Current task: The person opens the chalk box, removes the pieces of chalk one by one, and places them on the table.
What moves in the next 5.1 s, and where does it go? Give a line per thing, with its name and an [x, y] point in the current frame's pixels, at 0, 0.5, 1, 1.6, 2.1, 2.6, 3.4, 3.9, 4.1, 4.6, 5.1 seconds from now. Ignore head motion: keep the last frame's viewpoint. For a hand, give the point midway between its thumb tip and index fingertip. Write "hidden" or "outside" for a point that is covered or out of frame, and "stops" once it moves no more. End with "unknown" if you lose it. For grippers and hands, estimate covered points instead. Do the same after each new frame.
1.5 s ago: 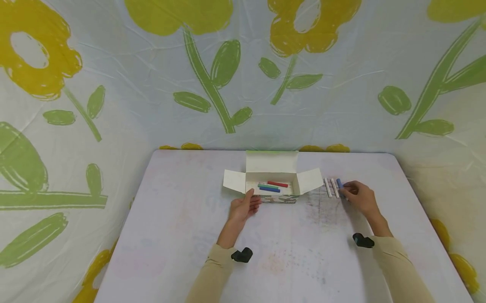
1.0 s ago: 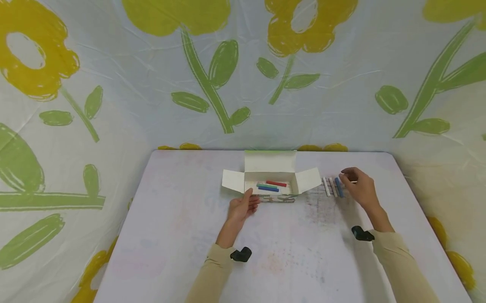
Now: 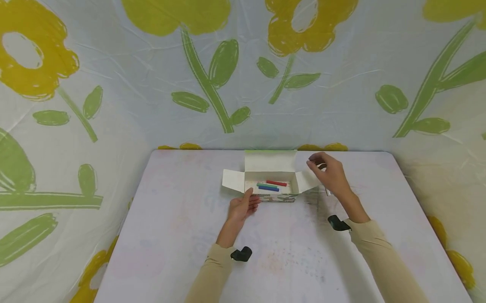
green chalk: [267, 185] [267, 185] [267, 185] [266, 185] [266, 185] [266, 186] [263, 192] [272, 181] [276, 176] [297, 163] [321, 158]
right hand: [317, 161] [293, 170] [280, 186] [278, 189] [279, 189] [279, 188] [277, 190] [282, 185] [289, 180] [308, 169] [331, 165]

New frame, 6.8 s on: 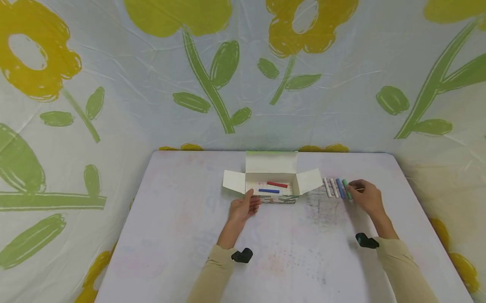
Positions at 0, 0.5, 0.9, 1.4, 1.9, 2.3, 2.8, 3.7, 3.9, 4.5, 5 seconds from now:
dark blue chalk: [269, 191] [269, 191] [269, 191] [269, 191] [269, 191] [269, 191] [266, 193] [276, 178] [285, 175] [308, 165] [325, 165]
right hand: [357, 186] [350, 171] [332, 164] [307, 168] [284, 182] [278, 187] [278, 192] [286, 182] [293, 178] [315, 166] [334, 166]

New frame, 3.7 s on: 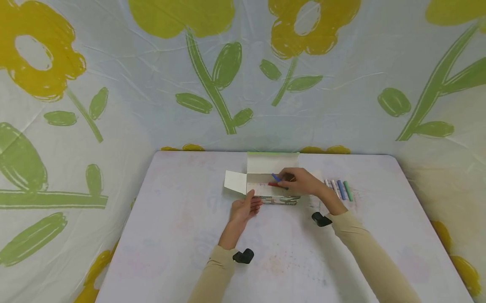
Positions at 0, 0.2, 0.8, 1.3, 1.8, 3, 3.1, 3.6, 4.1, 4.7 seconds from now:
dark blue chalk: [277, 179] [286, 176] [310, 166] [326, 166] [327, 179] [318, 192] stops
right hand: [287, 183] [295, 179] [317, 167] [335, 167] [335, 179] [331, 178] [333, 176] [332, 161] [311, 163] [287, 180]

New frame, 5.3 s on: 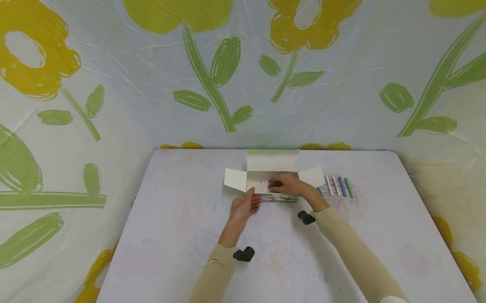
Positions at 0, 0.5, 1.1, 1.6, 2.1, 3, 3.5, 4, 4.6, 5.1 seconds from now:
red chalk: hidden hidden [273, 185] [285, 180] [302, 177] [335, 188] [333, 204] [330, 208] stops
right hand: [277, 189] [277, 192] [279, 186] [289, 175] [308, 170] [345, 179] [342, 196] [337, 200] [344, 187] [343, 173]

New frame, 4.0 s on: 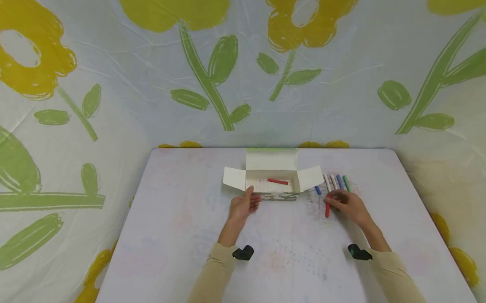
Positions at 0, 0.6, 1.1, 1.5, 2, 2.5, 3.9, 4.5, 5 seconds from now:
orange chalk: hidden hidden hidden hidden hidden hidden [272, 185] [293, 177] [313, 177]
right hand: [336, 198] [343, 185] [341, 171] [330, 166] [305, 169] [283, 182] [280, 183] [298, 169] [321, 166]

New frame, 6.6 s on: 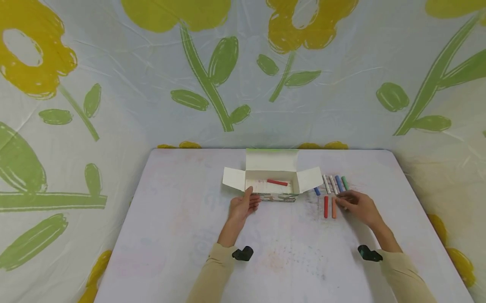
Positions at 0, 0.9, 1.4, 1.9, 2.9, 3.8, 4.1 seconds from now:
right hand: [346, 198] [337, 167] [309, 167] [288, 177] [275, 192] [279, 184] [286, 180]

